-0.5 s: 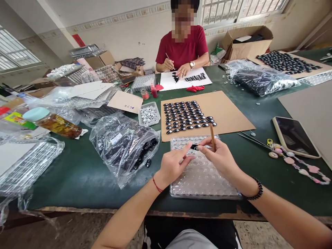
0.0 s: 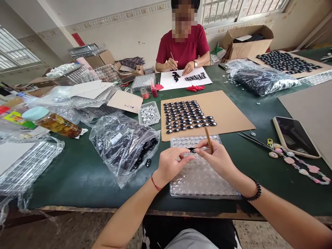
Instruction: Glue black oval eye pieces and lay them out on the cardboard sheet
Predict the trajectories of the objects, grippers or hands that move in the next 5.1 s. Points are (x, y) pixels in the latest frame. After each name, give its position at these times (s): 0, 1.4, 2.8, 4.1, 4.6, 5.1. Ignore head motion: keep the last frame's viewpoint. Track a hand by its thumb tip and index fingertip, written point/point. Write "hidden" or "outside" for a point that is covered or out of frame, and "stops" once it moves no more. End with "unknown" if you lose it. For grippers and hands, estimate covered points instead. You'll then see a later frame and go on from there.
wooden pick-up stick: (209, 140) (221, 106) (215, 127) (223, 145) (210, 160) (210, 159)
black oval eye piece: (191, 150) (215, 114) hidden hidden hidden hidden
black oval eye piece: hidden (174, 146) (176, 149) (169, 149) (173, 151) (176, 153)
left hand: (194, 158)/(189, 153) (173, 150)/(171, 140) (178, 143)/(177, 147) (174, 139)/(184, 138) (189, 156)/(194, 151) (185, 149)/(184, 156)
right hand: (195, 149)/(198, 148) (219, 112)/(217, 112) (210, 126)/(205, 133) (214, 144)/(206, 149) (197, 159)/(194, 161) (198, 159)/(195, 159)

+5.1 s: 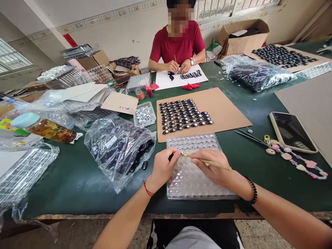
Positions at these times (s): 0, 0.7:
black oval eye piece: (171, 156) (180, 158)
left hand: (180, 152)/(180, 159) (187, 164)/(185, 156)

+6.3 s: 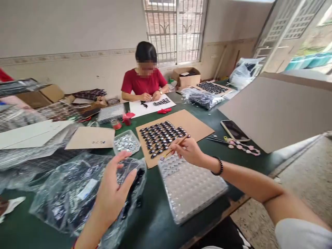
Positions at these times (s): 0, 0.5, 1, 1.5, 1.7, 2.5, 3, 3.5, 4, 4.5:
wooden pick-up stick: (176, 146) (202, 151) (199, 167) (212, 159) (209, 161) (211, 161) (209, 160) (206, 164) (204, 170) (203, 157)
black oval eye piece: (139, 202) (139, 202) (139, 202) (139, 202) (139, 202) (139, 202) (161, 188) (181, 174) (183, 175) (187, 179)
right hand: (172, 144)/(172, 151) (200, 145)/(199, 155) (196, 169)/(193, 171) (205, 161)/(202, 164) (202, 162)/(199, 165) (203, 162)/(202, 167) (201, 161)/(200, 166) (200, 166)/(199, 171) (197, 173)/(196, 175) (198, 154)/(201, 165)

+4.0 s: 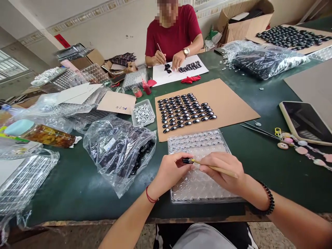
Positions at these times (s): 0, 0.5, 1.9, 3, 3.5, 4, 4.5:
wooden pick-up stick: (215, 168) (218, 151) (211, 93) (192, 134) (201, 160) (219, 156) (222, 156)
black oval eye piece: (187, 160) (190, 166) (199, 102) hidden hidden hidden hidden
left hand: (192, 166)/(194, 159) (196, 168)/(197, 165) (170, 145)/(170, 146) (170, 145)/(172, 145) (182, 156)/(183, 158) (184, 158)/(184, 152) (156, 151)/(160, 146)
right hand: (202, 167)/(201, 169) (212, 145)/(212, 159) (201, 103)/(201, 102) (182, 136)/(189, 145) (189, 161)/(187, 164) (204, 155)/(197, 158) (207, 157)/(201, 161)

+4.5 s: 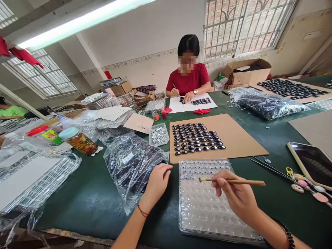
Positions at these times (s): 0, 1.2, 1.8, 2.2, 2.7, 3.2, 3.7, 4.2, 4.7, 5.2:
wooden pick-up stick: (233, 181) (230, 182) (233, 181) (227, 192) (224, 200) (209, 174) (226, 123) (215, 124) (212, 131) (216, 168)
black oval eye piece: hidden (168, 170) (196, 179) (198, 185) (196, 185) (197, 185) (216, 129) (212, 129) hidden hidden
black oval eye piece: hidden hidden hidden hidden hidden hidden (183, 186) (190, 173) (188, 176) (186, 180)
black oval eye piece: hidden (173, 162) (167, 177) stops
left hand: (171, 170)/(174, 166) (174, 160)/(177, 164) (201, 180)/(200, 180) (206, 191)/(206, 184) (203, 189)/(206, 184) (207, 191)/(207, 185) (195, 179)/(196, 170) (193, 175)/(196, 167) (183, 161)/(183, 165) (192, 171)/(189, 176)
right hand: (220, 180)/(214, 183) (216, 180)/(212, 184) (218, 180)/(213, 183) (213, 189)/(211, 194) (209, 192)/(208, 197) (206, 179)/(205, 180) (218, 131)/(217, 129) (214, 126)/(214, 127) (208, 131)/(206, 141) (203, 169)/(204, 174)

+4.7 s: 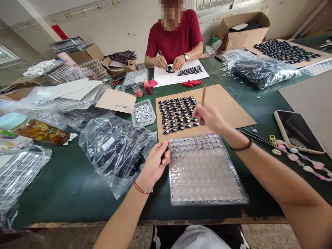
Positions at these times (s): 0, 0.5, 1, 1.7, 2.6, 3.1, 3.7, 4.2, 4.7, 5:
wooden pick-up stick: (202, 105) (206, 147) (222, 148) (215, 154) (206, 169) (200, 143) (201, 147) (203, 130) (203, 94) (201, 97)
black oval eye piece: (175, 158) (173, 163) (174, 162) (175, 161) (181, 161) (184, 165) (189, 162) (187, 143) (199, 99) hidden
left hand: (169, 143)/(170, 146) (180, 153)/(176, 157) (187, 162)/(187, 157) (187, 160)/(185, 160) (189, 166)/(189, 159) (193, 170)/(193, 165) (187, 166)/(190, 163) (180, 157)/(179, 158) (161, 153)/(158, 141) (162, 144)/(163, 138)
right hand: (198, 105)/(194, 117) (192, 150)/(192, 154) (207, 149)/(202, 154) (200, 155)/(200, 156) (194, 169)/(192, 171) (197, 148)/(200, 158) (192, 161)/(192, 156) (192, 140)/(194, 138) (203, 98)/(202, 99) (202, 98)/(202, 100)

